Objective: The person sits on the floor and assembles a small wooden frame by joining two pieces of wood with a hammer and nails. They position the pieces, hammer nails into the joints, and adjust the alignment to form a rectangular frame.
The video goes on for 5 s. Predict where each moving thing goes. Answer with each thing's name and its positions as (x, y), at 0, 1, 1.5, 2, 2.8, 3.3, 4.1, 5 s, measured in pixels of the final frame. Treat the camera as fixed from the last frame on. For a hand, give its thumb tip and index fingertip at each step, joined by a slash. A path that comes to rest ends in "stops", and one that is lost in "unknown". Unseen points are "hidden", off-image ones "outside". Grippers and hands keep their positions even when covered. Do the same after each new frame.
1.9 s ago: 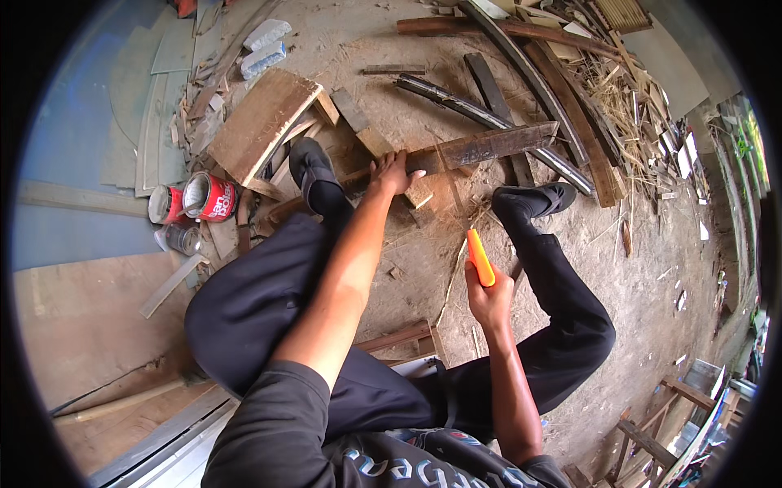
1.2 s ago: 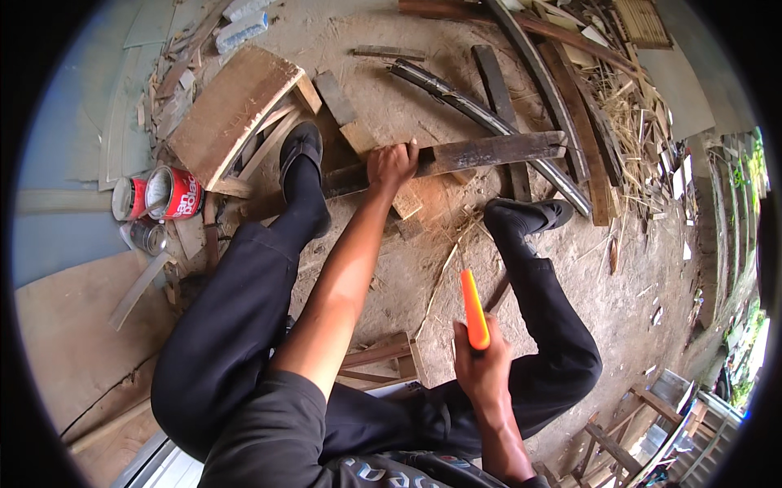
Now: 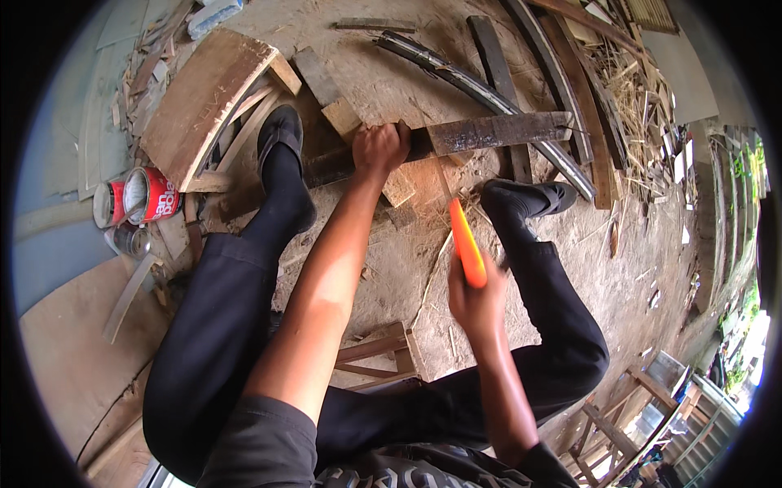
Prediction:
hand saw with orange handle: (455, 205) (467, 238) (441, 141) (452, 187) (453, 173) (446, 181) (447, 177) (448, 166)
right hand: (452, 260)/(460, 258) (468, 291)/(473, 286) (434, 191)/(441, 203) (449, 240)/(452, 259) (450, 228)/(450, 240) (447, 250)/(450, 254) (443, 247)/(445, 247) (442, 222)/(445, 230)

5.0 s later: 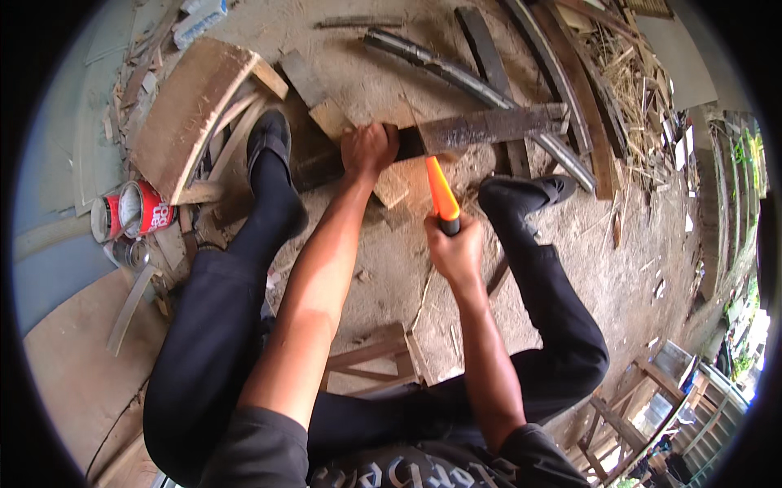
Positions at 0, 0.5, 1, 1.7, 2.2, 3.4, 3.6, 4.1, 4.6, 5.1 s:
hand saw with orange handle: (433, 162) (431, 162) (449, 242) (426, 158) (500, 292) (433, 271) (429, 258) stops
dark wooden beam with pale sawn end: (323, 168) (322, 165) (319, 166) (321, 164) (340, 151) (248, 175) (233, 201) (298, 220) (321, 232) (260, 253)
dark wooden offcut: (495, 126) (492, 129) (481, 124) (476, 125) (469, 108) stops
claw hammer with wooden handle: (499, 274) (499, 274) (499, 274) (499, 274) (499, 274) (499, 274) (499, 274) (500, 261) (489, 256) (484, 325)
left hand: (390, 123)/(380, 138) (390, 118)/(381, 138) (379, 125)/(369, 141) (371, 125)/(364, 130) (386, 125)/(380, 115) (248, 175)/(248, 79) (230, 209)/(220, 105) (274, 215)/(272, 127) (286, 225)/(297, 144) (261, 242)/(225, 155)
right hand: (430, 220)/(434, 228) (428, 221)/(431, 223) (444, 299)/(443, 293) (420, 250)/(423, 248) (461, 334)/(463, 333) (395, 316)/(408, 305) (406, 307)/(412, 296) (480, 259)/(498, 258) (455, 252)/(454, 263) (463, 298)/(448, 299)

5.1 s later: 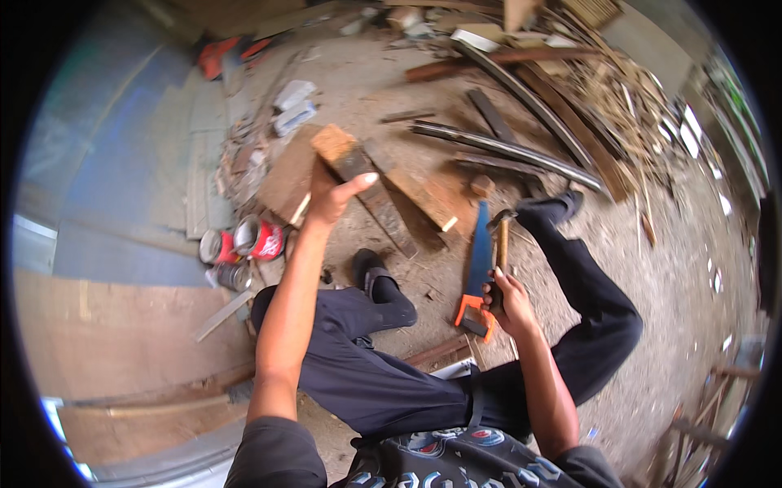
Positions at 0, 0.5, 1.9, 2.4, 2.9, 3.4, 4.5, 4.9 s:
dark wooden beam with pale sawn end: (367, 188) (373, 192) (377, 196) (388, 193) (381, 197) (383, 200) (384, 200) (390, 199)
claw hammer with wooden handle: (501, 254) (422, 37) (362, 87) (393, 18) (375, 160) (356, 86) (366, 77) (418, 13)
left hand: (368, 178)/(357, 147) (385, 188)/(363, 145) (388, 195)/(374, 144) (401, 194)/(387, 141) (389, 199)/(376, 152) (388, 204)/(380, 154) (390, 206)/(382, 155) (395, 208)/(390, 157)
right hand: (498, 268)/(489, 274) (471, 163)/(466, 157) (450, 150)/(472, 151) (443, 128)/(456, 133) (462, 194)/(487, 188) (454, 152)/(481, 161) (454, 149)/(485, 156) (465, 104)/(488, 124)

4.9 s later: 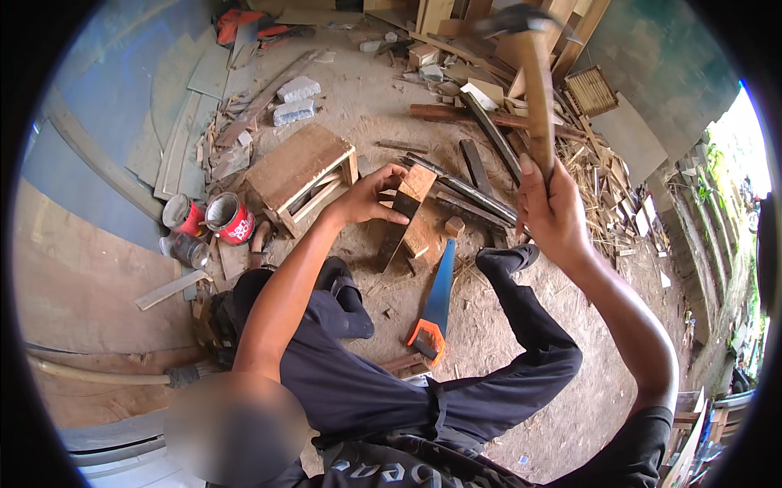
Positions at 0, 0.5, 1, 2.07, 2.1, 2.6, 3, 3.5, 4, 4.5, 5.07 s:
dark wooden beam with pale sawn end: (403, 216) (406, 221) (393, 218) (396, 228) (402, 227) (404, 233) (405, 236) (412, 234) (408, 245) (409, 239) (338, 217)
claw hammer with wooden handle: (540, 110) (480, 206) (492, 158) (522, 140) (542, 139) (485, 216) (480, 201) (592, 144) (471, 229) (566, 156) (479, 256)
left hand: (406, 224)/(413, 181) (408, 226)/(417, 178) (389, 227)/(402, 177) (398, 235)/(412, 190) (399, 235)/(413, 191) (401, 234)/(416, 188) (402, 241)/(419, 199) (410, 244)/(429, 201) (400, 248)/(425, 210) (401, 246)/(422, 201) (314, 180)/(309, 157)
right hand: (518, 166)/(521, 183) (507, 238)/(518, 228) (500, 221)/(509, 230) (514, 223)/(521, 227) (519, 209)/(521, 216) (510, 260)/(527, 262) (509, 249)/(526, 257) (552, 211)/(540, 236) (499, 276)/(515, 272) (535, 228)/(532, 238) (467, 281)/(473, 295)

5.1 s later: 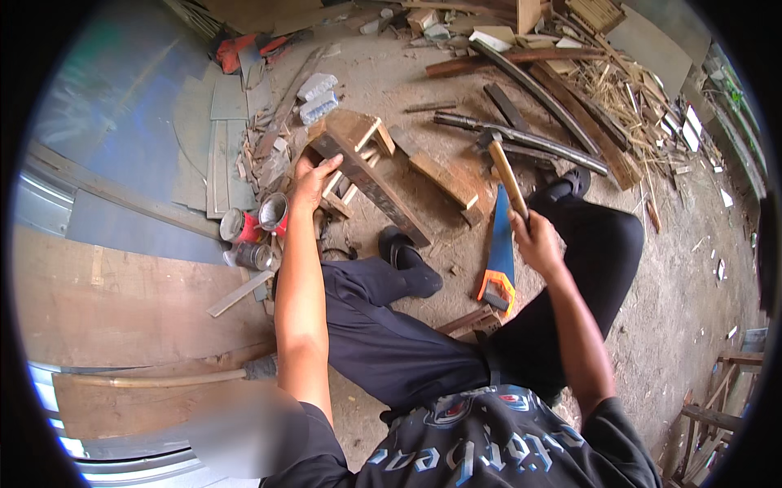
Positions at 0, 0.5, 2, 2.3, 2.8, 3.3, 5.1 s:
dark wooden beam with pale sawn end: (368, 185) (354, 170) (354, 172) (339, 174) (342, 149) (352, 151) (376, 165)
claw hammer with wooden handle: (511, 185) (501, 210) hidden (536, 237) stops
short pale wooden block: (444, 181) (444, 181) (444, 160) (460, 156) stops
grey weathered wooden beam: (413, 156) (413, 156) (413, 156) (413, 156) (412, 155) (386, 105) (376, 142)
left hand: (333, 158)/(325, 141) (347, 140)/(307, 134) (352, 178)/(336, 159) (331, 180)/(320, 163) (341, 139)/(322, 125) (351, 125)/(334, 112) (389, 152)/(364, 124)
right hand: (507, 214)/(519, 230) (492, 225)/(496, 243) (457, 197)/(471, 186) (452, 190)/(472, 169) (428, 196)/(447, 182) (420, 163)/(424, 149) (401, 194)/(392, 158)

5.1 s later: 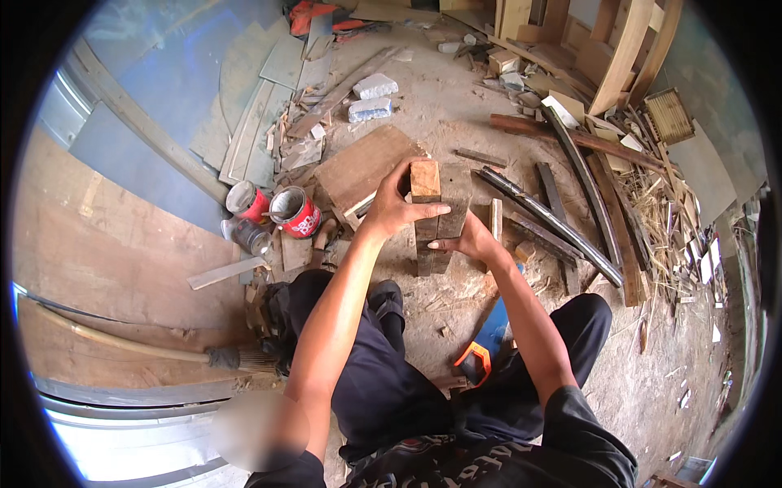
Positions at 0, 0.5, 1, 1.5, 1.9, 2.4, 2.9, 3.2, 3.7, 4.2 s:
dark wooden beam with pale sawn end: (426, 217) (424, 212) (424, 211) (432, 213) (439, 214) (435, 214) (416, 221) (431, 220) (498, 203) (644, 258)
grey weathered wooden beam: (451, 217) (449, 210) (449, 211) (456, 210) (463, 212) (460, 212) (436, 193) (452, 193) (521, 188) (658, 254)
left hand: (446, 211)/(432, 166) (443, 202)/(430, 161) (442, 205)/(429, 160) (453, 207)/(439, 165) (458, 211)/(446, 168) (460, 216)/(449, 171) (414, 180)/(405, 144) (407, 162)/(408, 136) (475, 170)/(474, 135) (555, 242)/(553, 227)
right hand: (434, 246)/(439, 204) (433, 230)/(448, 178) (430, 226)/(446, 178) (439, 226)/(453, 182) (444, 222)/(456, 182) (442, 227)/(456, 180) (437, 266)/(458, 201) (466, 276)/(488, 236) (533, 267)/(563, 237) (653, 290)/(673, 280)

